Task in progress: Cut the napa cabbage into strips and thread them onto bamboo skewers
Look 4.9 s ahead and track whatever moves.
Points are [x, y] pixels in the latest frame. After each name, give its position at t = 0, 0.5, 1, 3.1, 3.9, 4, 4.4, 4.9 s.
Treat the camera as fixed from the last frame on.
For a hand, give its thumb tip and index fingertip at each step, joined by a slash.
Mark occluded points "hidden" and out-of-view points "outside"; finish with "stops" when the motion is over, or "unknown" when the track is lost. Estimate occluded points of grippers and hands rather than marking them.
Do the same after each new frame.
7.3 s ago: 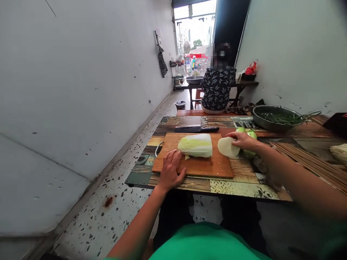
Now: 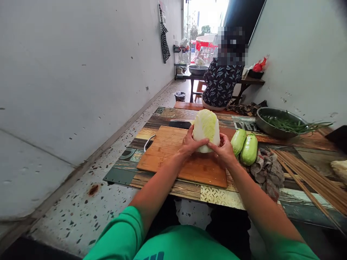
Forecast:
napa cabbage head: [206, 131] [208, 133] [207, 135] [212, 136] [215, 133] [216, 134] [215, 132] [217, 131]
large cabbage leaf: hidden hidden [230, 135] [241, 169] stops
right hand: [207, 143]/[214, 132] [211, 141]/[217, 131] [228, 135]/[234, 123] [219, 139]/[214, 132] [221, 137]/[214, 136] [220, 136]/[213, 136] [226, 132]/[214, 135] [225, 133]/[215, 134]

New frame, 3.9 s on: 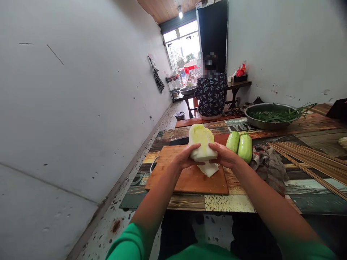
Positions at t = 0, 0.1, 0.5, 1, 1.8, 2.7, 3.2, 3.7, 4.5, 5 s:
napa cabbage head: [202, 142] [204, 143] [203, 141] [204, 140] [216, 136] [203, 141] [210, 140] [221, 139] [205, 138] [199, 150]
left hand: [202, 146]/[202, 142] [205, 146]/[201, 138] [204, 141]/[203, 141] [205, 142]/[199, 135] [184, 153]/[178, 142] [203, 145]/[201, 139] [191, 132]/[190, 133] [175, 133]/[172, 132] [203, 144]/[194, 137] [196, 151]/[199, 143]
right hand: [206, 144]/[205, 145] [206, 144]/[203, 145] [211, 139]/[204, 144] [211, 140]/[205, 143] [223, 132]/[215, 133] [209, 144]/[206, 140] [217, 138]/[211, 138] [234, 132]/[217, 131] [209, 144]/[208, 136] [215, 136]/[213, 136]

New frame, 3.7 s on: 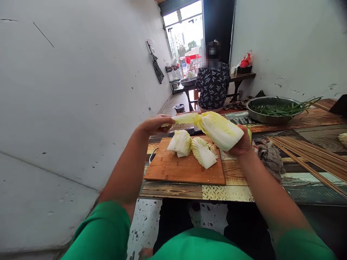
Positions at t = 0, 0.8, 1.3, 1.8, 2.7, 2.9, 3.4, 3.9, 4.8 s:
napa cabbage head: [221, 131] [205, 130] [199, 141] [192, 141] [178, 142] [187, 143] [208, 130] [196, 139] [205, 140]
left hand: [175, 123]/[172, 123] [203, 136]/[194, 129] [195, 142]/[199, 135] [185, 139]/[195, 135] [167, 135]/[179, 134] [176, 135]/[188, 136] [209, 134]/[201, 128] [187, 137]/[194, 134] [207, 138]/[202, 139]
right hand: [235, 124]/[218, 123] [209, 136]/[208, 128] [216, 128]/[213, 129] [206, 136]/[199, 138] [206, 136]/[211, 130] [204, 137]/[207, 132] [210, 134]/[208, 129] unknown

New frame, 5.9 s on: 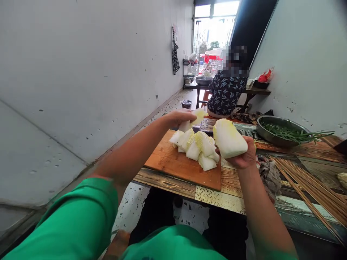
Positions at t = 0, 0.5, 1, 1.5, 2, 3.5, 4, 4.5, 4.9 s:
napa cabbage head: [229, 139] [229, 136] [224, 144] [248, 142] [232, 139] [204, 139] [218, 137] [234, 134] [233, 132]
cabbage leaf: hidden hidden [217, 126] [194, 107] hidden hidden hidden hidden hidden
left hand: [196, 124]/[197, 119] [235, 141]/[230, 136] [217, 133]/[211, 128] [189, 116]/[190, 123] [220, 135]/[212, 126] [207, 138]/[201, 130] [220, 136]/[209, 128] unknown
right hand: [240, 134]/[225, 131] [235, 136]/[230, 129] [225, 138]/[220, 135] [262, 133]/[235, 127] [243, 133]/[231, 129] [217, 143]/[214, 133] [222, 144]/[218, 133] [244, 136]/[230, 129] [241, 133]/[232, 129]

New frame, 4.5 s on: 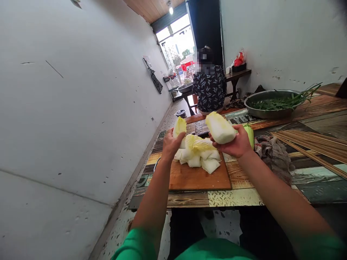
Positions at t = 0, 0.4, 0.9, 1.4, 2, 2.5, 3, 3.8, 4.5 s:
napa cabbage head: [220, 128] [217, 127] [213, 130] [212, 131] [206, 132] [214, 132] [218, 136] [214, 133] [211, 134]
right hand: [229, 126]/[216, 125] [223, 125]/[217, 124] [218, 126]/[211, 126] [205, 142]/[213, 127] [207, 138]/[211, 128] [214, 131]/[215, 129] [221, 128]/[213, 130] [212, 139]/[216, 125] [212, 134]/[216, 127]

